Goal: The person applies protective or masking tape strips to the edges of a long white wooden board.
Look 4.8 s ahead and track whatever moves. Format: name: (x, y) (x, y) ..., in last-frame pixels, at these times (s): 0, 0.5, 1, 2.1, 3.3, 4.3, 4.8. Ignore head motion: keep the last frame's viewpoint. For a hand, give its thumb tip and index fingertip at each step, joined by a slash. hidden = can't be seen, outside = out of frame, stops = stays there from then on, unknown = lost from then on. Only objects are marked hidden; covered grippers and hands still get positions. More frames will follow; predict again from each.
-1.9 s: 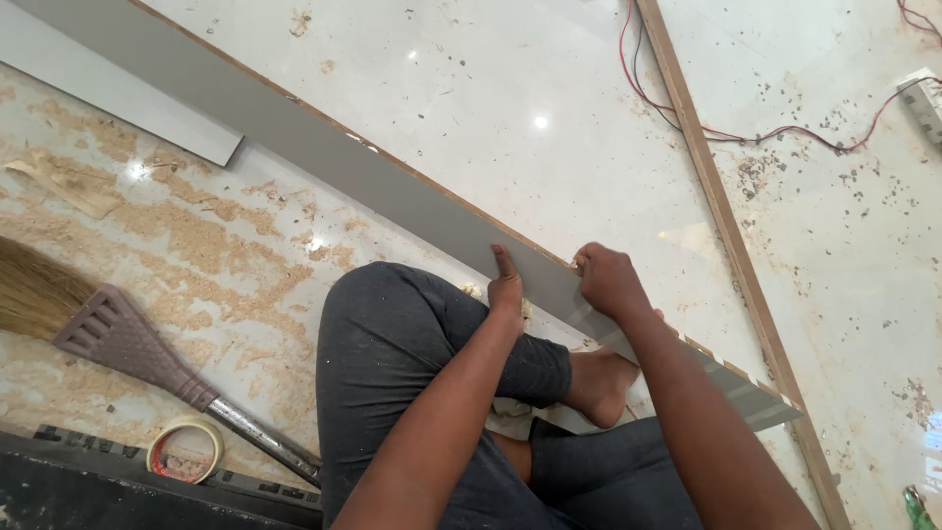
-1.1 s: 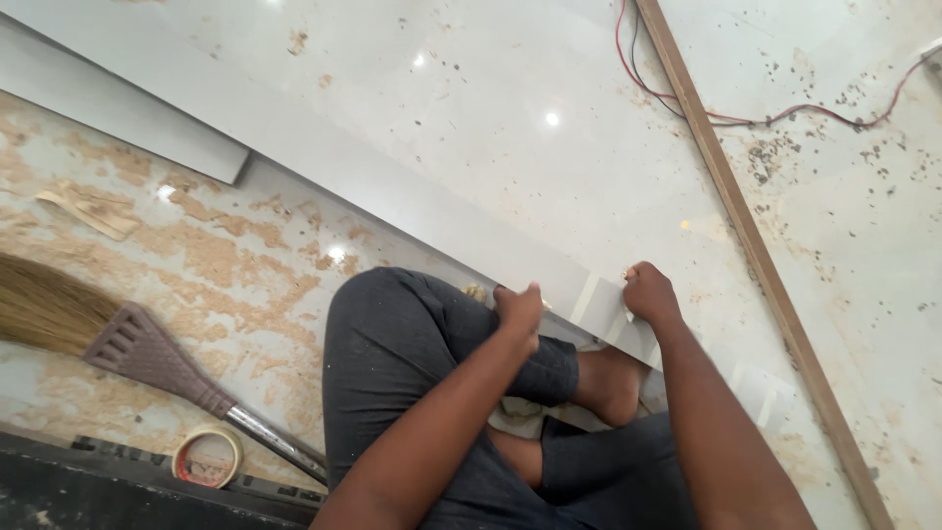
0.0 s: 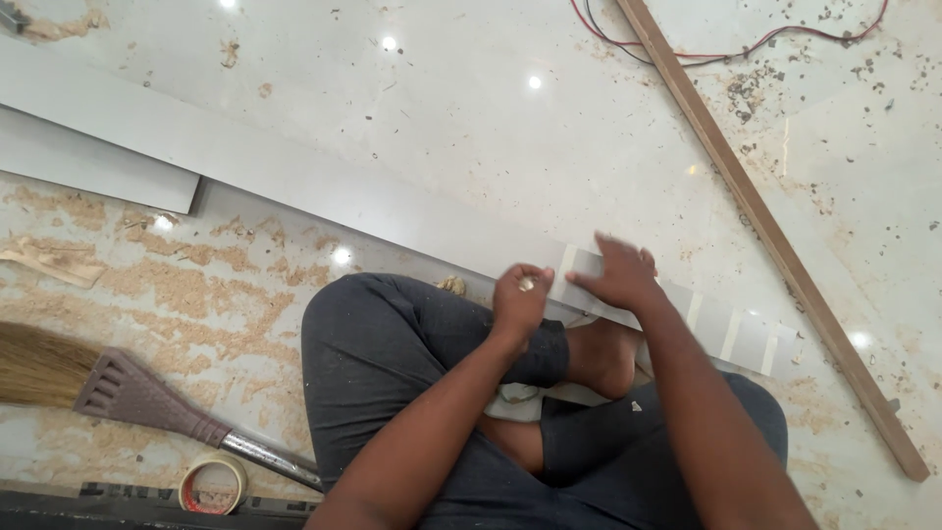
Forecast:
long white laminated board: (390, 206) (397, 229) (391, 221) (385, 203) (415, 205) (441, 226) (437, 213)
crumpled wad of masking tape: (527, 283) hidden hidden hidden hidden hidden (542, 162)
masking tape strip: (565, 268) (565, 268) (571, 270) (549, 322) hidden hidden hidden
masking tape strip: (600, 282) (600, 282) (600, 282) (600, 282) (600, 282) (603, 249) hidden
left hand: (552, 271)/(547, 279) (519, 264)/(526, 253) (524, 265)/(528, 255) (534, 254)/(527, 234) (556, 274)/(550, 257) (603, 223)/(593, 223) (553, 160)/(543, 168)
right hand: (569, 275)/(591, 232) (576, 299)/(595, 273) (579, 271)/(584, 267) (561, 354)/(559, 350) (575, 302)/(573, 299) (634, 295)/(671, 271) (651, 278)/(683, 283)

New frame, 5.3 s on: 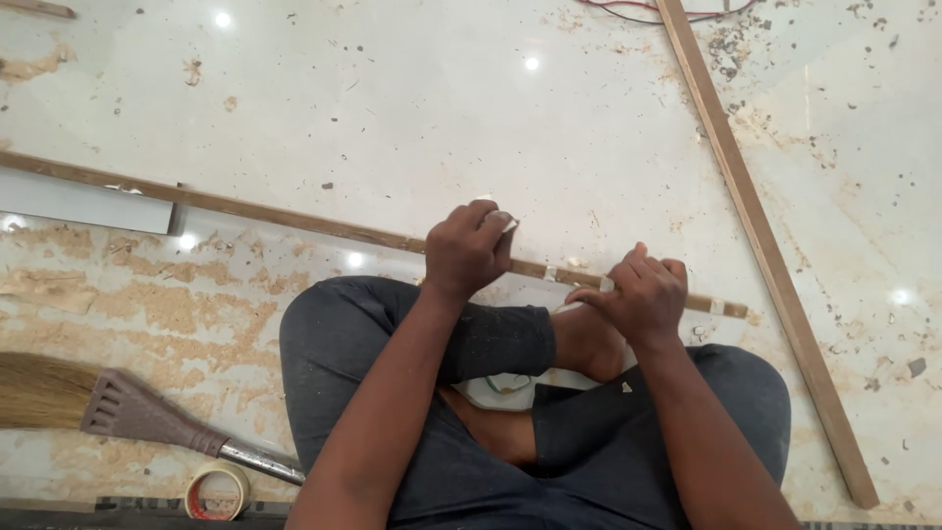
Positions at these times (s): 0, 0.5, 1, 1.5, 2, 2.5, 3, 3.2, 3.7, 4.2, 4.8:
long white laminated board: (375, 236) (354, 238) (336, 236) (338, 230) (357, 207) (326, 189) (326, 189) (326, 189) (326, 189) (326, 189) (336, 208)
crumpled wad of masking tape: (503, 222) (504, 226) (504, 229) (511, 235) (517, 241) (522, 246) (509, 246) (510, 248) (518, 250) (524, 240) hidden
masking tape strip: (551, 272) (545, 276) (546, 278) (537, 301) (533, 352) (547, 256) hidden hidden hidden hidden hidden
left hand: (507, 221)/(505, 216) (507, 226)/(499, 227) (506, 227)/(498, 225) (512, 212)/(503, 213) (508, 187)/(503, 190) (522, 258)/(540, 210) (509, 235)/(515, 234) (512, 233)/(523, 233) (520, 227)/(515, 244) (523, 239)/(530, 227) (560, 242)/(553, 245)
right hand: (567, 296)/(621, 275) (547, 275)/(543, 264) (544, 271)/(548, 269) (545, 332)/(554, 328) (561, 387)/(560, 384) (557, 245)/(565, 241) (566, 276)/(561, 276) (565, 270)/(557, 267) (566, 271)/(561, 269) (575, 268)/(563, 269) (598, 262)/(591, 259)

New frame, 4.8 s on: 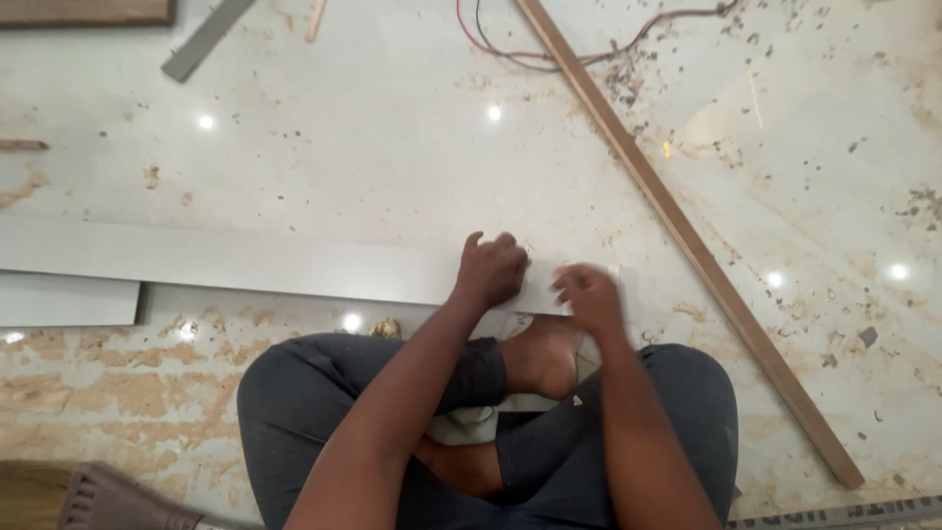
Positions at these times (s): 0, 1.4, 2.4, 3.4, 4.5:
long white laminated board: (312, 266) (306, 293) (296, 282) (320, 257) (308, 245)
crumpled wad of masking tape: hidden (475, 264) (482, 243) (499, 275) (480, 345)
masking tape strip: (549, 282) (549, 282) (534, 292) (513, 284) hidden
left hand: (523, 264)/(517, 268) (481, 268)/(473, 270) (481, 251)/(480, 243) (487, 266)/(492, 265) (486, 297)/(490, 302)
right hand: (563, 277)/(557, 275) (595, 281)/(598, 280) (556, 299)/(552, 296) (514, 298)/(517, 294) (601, 271)/(607, 297)

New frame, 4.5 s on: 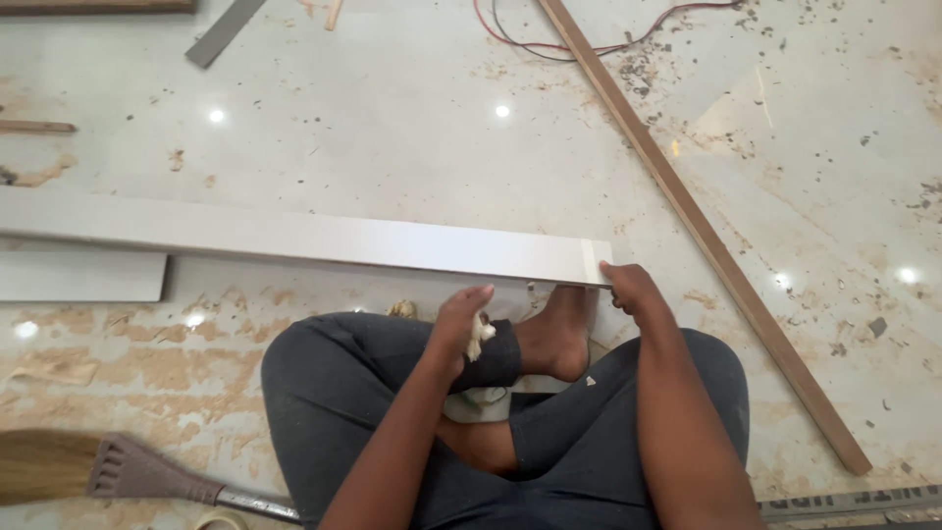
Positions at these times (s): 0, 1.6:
long white laminated board: (309, 237) (307, 260)
crumpled wad of masking tape: (480, 334) (468, 315)
masking tape strip: (589, 261) (626, 272)
right hand: (599, 262)/(605, 288) (650, 264)/(651, 268)

